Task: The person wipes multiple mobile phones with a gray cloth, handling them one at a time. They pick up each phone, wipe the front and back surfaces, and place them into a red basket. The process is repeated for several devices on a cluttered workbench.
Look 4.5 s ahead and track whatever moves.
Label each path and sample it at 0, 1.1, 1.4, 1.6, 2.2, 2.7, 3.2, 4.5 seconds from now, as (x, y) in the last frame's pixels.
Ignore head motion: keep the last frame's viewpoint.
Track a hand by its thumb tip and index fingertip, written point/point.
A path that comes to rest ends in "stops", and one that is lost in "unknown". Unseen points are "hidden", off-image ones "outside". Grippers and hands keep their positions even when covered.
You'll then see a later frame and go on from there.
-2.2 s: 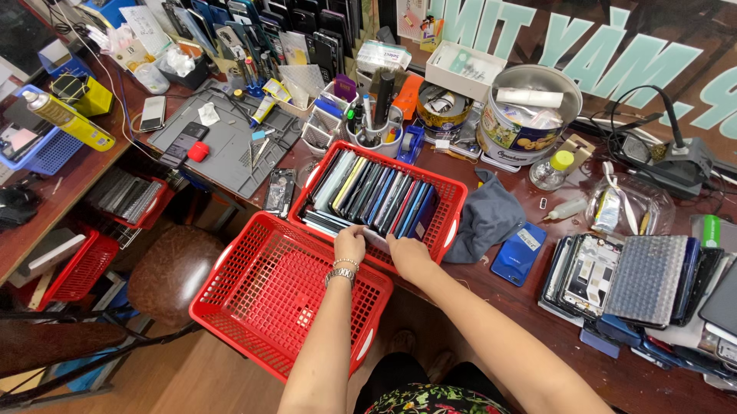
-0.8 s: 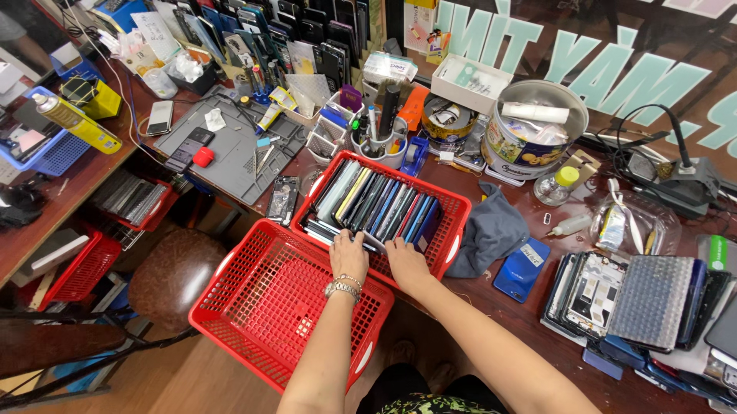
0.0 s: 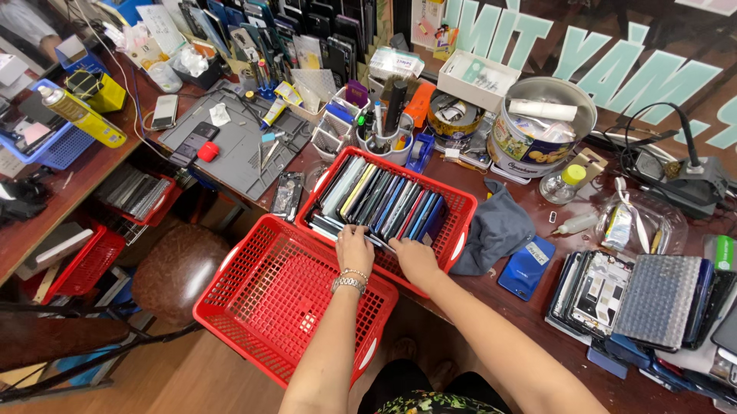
gray cloth: (496, 229) (496, 229) (496, 229) (498, 241) (530, 201) (554, 234) (508, 240) (511, 254)
blue phone with white label: (526, 267) (531, 269) (536, 237) (507, 205) (515, 220) (523, 233) (455, 195) (437, 232)
thin silver phone panel: (380, 243) (390, 254) stops
left hand: (366, 239)/(366, 230) (523, 269)/(505, 259) (531, 243)/(528, 235) (503, 210)/(503, 197) (495, 195)/(520, 204) (520, 235)/(522, 224) (455, 197)/(449, 192) (500, 226)/(499, 213)
right hand: (399, 251)/(394, 246) (539, 275)/(545, 280) (539, 262)/(540, 252) (497, 253)/(522, 221) (522, 219)/(528, 200) (571, 222)/(565, 214) (515, 238)/(530, 232) (521, 232)/(519, 228)

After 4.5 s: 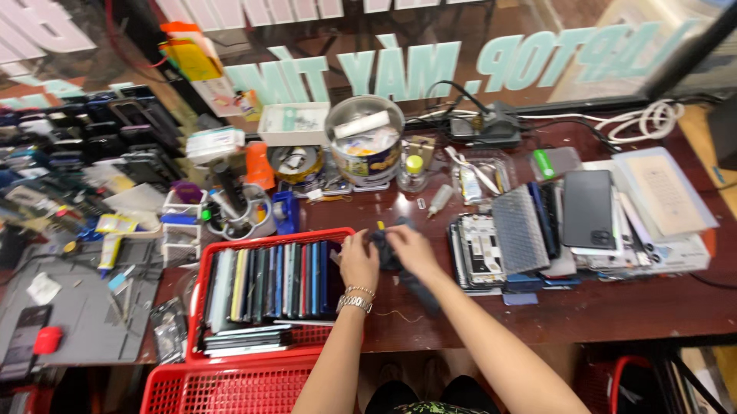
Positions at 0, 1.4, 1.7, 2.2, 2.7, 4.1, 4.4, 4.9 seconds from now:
gray cloth: (397, 259) (431, 271) (420, 274) (422, 256) (431, 228) (433, 227) (428, 243) (428, 243)
pale mint phone: (480, 247) (432, 231) (389, 237) (379, 243) (400, 240) (403, 247) (373, 245) (336, 259)
left hand: (372, 244)/(364, 234) (426, 234)/(428, 225) (388, 243)/(386, 232) (374, 246)/(373, 231) (394, 236)/(401, 225) (385, 234)/(416, 240) (364, 234)/(376, 234) (329, 264)/(324, 261)
right hand: (391, 238)/(390, 233) (457, 258)/(463, 247) (415, 259)/(415, 236) (429, 260)/(436, 244) (430, 237)/(437, 220) (429, 236)/(440, 218) (393, 249)/(391, 238) (333, 280)/(326, 281)

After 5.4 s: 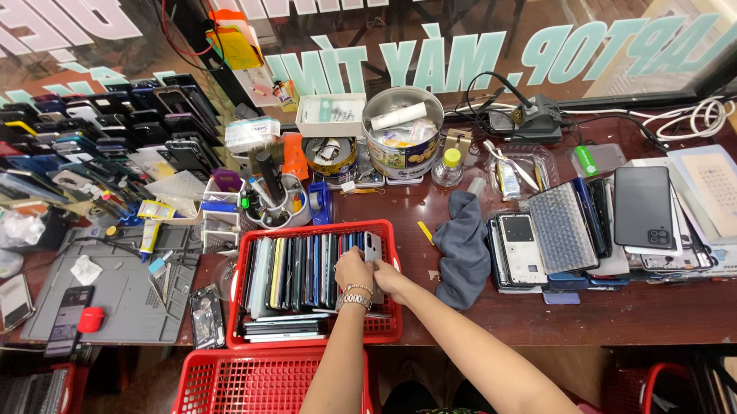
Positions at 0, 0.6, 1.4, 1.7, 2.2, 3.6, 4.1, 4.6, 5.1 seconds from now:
gray cloth: (463, 251) (463, 251) (463, 251) (463, 251) (463, 251) (426, 238) (440, 217) (436, 220) (461, 258)
dark navy phone: (521, 247) (521, 247) (519, 234) (523, 232) (542, 218) (414, 217) (449, 266) (420, 215) (398, 238)
left hand: (368, 262)/(361, 257) (431, 227)/(428, 225) (490, 244)/(492, 244) (499, 244)/(504, 247) (513, 234)/(516, 233) (402, 223)/(431, 224) (440, 231)/(460, 245) (409, 216)/(435, 216) (394, 233)/(384, 219)
right hand: (372, 272)/(365, 270) (439, 235)/(435, 230) (511, 261)/(524, 255) (517, 256)/(526, 253) (549, 240)/(559, 237) (438, 251)/(438, 230) (459, 212)/(464, 196) (441, 249)/(443, 233) (427, 246)/(417, 237)

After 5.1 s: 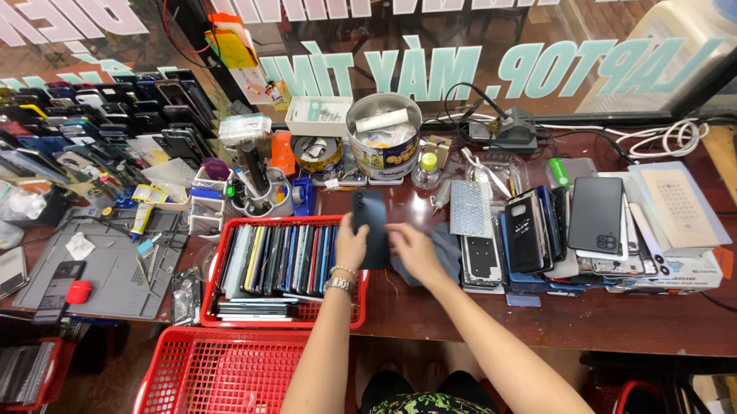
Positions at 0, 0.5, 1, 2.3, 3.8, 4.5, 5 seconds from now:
dark navy phone: (370, 229) (348, 243) (347, 245) (350, 255) stops
glossy light blue phone: (480, 255) (480, 255) (480, 255) (480, 255) (486, 239) (465, 235) (460, 232)
stack of bare phone frames: (481, 268) (481, 268) (481, 268) hidden (488, 254) (469, 246) (465, 243)
bubble wrap pouch: (470, 208) (470, 208) (470, 208) (447, 206) (529, 216) (507, 222) (497, 239)
left hand: (366, 224)/(358, 210) (343, 248)/(340, 240) (341, 257)/(335, 252) (444, 217)/(444, 212) (480, 236)/(473, 245) (461, 234)/(454, 242) (446, 240)/(430, 230)
right hand: (395, 236)/(388, 229) (353, 257)/(353, 252) (346, 238)/(344, 246) (469, 241)/(472, 227) (516, 248)/(510, 234) (502, 248)/(496, 242) (478, 246)/(477, 237)

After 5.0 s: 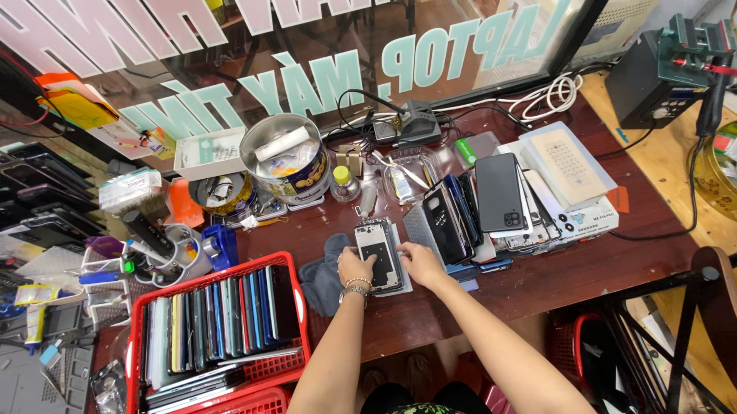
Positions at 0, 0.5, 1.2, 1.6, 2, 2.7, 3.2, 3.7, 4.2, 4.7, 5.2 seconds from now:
gray cloth: (324, 276) (324, 276) (324, 276) (324, 276) (311, 309) (303, 299) (284, 264) (323, 282) stops
glossy light blue phone: (378, 254) (383, 249) (357, 264) (283, 266) (267, 284) (273, 281) (283, 268) (238, 276) (269, 294) (268, 292) (269, 287)
left hand: (374, 258)/(356, 252) (367, 241)/(372, 244) (334, 259)/(337, 248) (285, 276)/(282, 261) (265, 292)/(261, 276) (270, 290)/(270, 277) (289, 256)/(269, 244) (230, 274)/(214, 264) (272, 299)/(265, 296) stops
right hand: (403, 258)/(401, 248) (388, 261)/(388, 252) (373, 238)/(373, 234) (339, 268)/(337, 259) (335, 279)/(335, 269) (334, 275)/(322, 268) (287, 258)/(285, 251) (318, 274)/(326, 260) (272, 303)/(266, 310) (266, 295)/(261, 304) (266, 290)/(261, 306)

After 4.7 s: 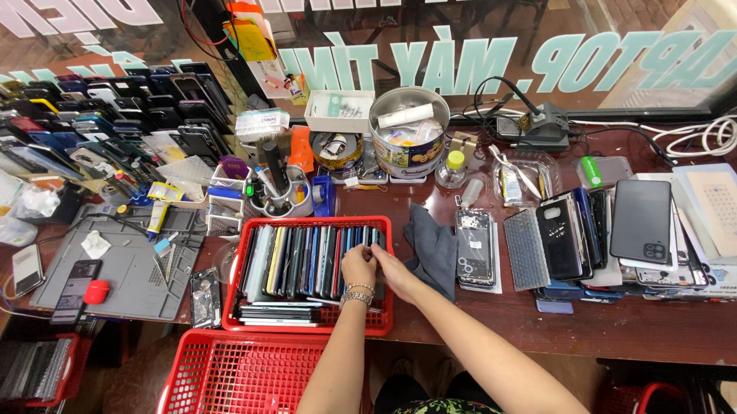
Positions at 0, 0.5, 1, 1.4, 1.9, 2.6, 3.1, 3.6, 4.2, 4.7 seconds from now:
glossy light blue phone: (374, 244) (373, 241) (367, 241) (369, 248) (375, 259) (375, 259) (375, 259) (375, 259) hidden hidden
black phone with exposed back: (474, 247) (474, 247) (474, 247) (474, 247) (474, 247) (476, 230) (504, 221) (472, 227) (366, 229) (373, 251)
left hand: (375, 255)/(370, 251) (370, 256)/(366, 248) (367, 258)/(362, 248) (372, 255)/(365, 246) (420, 231)/(418, 224) (463, 242)/(453, 236) (458, 231)/(457, 227) (463, 229)/(467, 221) (360, 232)/(355, 226) (376, 263)/(371, 252)
right hand: (375, 245)/(363, 253) (372, 241)/(358, 256) (372, 241)/(373, 244) (399, 236)/(404, 228) (448, 245)/(462, 221) (472, 259)/(497, 237) (499, 238)/(504, 231) (492, 234)/(485, 227) (405, 244)/(398, 236) (375, 265)/(367, 257)

